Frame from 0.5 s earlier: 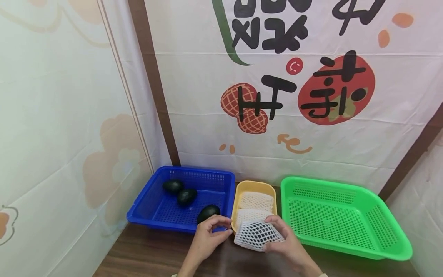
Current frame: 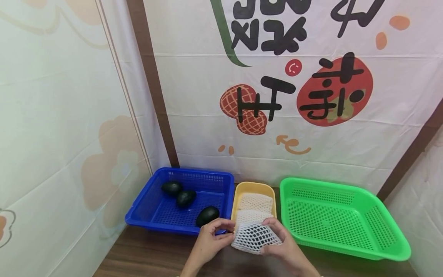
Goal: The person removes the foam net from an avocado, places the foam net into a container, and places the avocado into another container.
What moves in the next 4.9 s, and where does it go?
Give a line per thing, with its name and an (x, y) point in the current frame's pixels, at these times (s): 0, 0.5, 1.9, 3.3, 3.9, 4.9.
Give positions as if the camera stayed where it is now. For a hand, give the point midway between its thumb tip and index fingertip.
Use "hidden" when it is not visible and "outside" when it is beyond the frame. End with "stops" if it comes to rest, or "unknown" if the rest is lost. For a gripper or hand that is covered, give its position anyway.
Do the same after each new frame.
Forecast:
white foam net: (255, 238) (255, 238) (253, 241) (250, 246) (252, 242) (250, 236)
dark green avocado: (258, 237) (256, 237) (253, 240) (244, 243) (237, 239) (231, 234)
left hand: (226, 230) (225, 233) (226, 238) (234, 241) (228, 238) (221, 234)
right hand: (253, 237) (250, 238) (249, 241) (246, 246) (252, 242) (255, 238)

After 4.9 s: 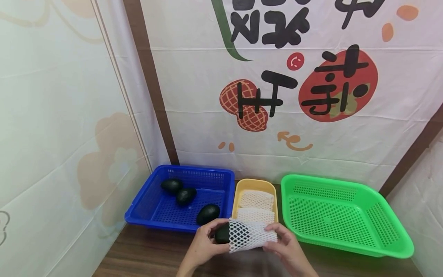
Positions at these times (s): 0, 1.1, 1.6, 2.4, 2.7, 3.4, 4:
white foam net: (251, 235) (256, 221) (258, 209) (258, 199) (257, 196) stops
dark green avocado: (231, 233) (213, 226) (203, 222) (191, 213) stops
left hand: (222, 233) (205, 224) (196, 221) (184, 211) stops
right hand: (257, 237) (259, 219) (261, 209) (260, 199) (259, 196) (256, 192) (255, 189)

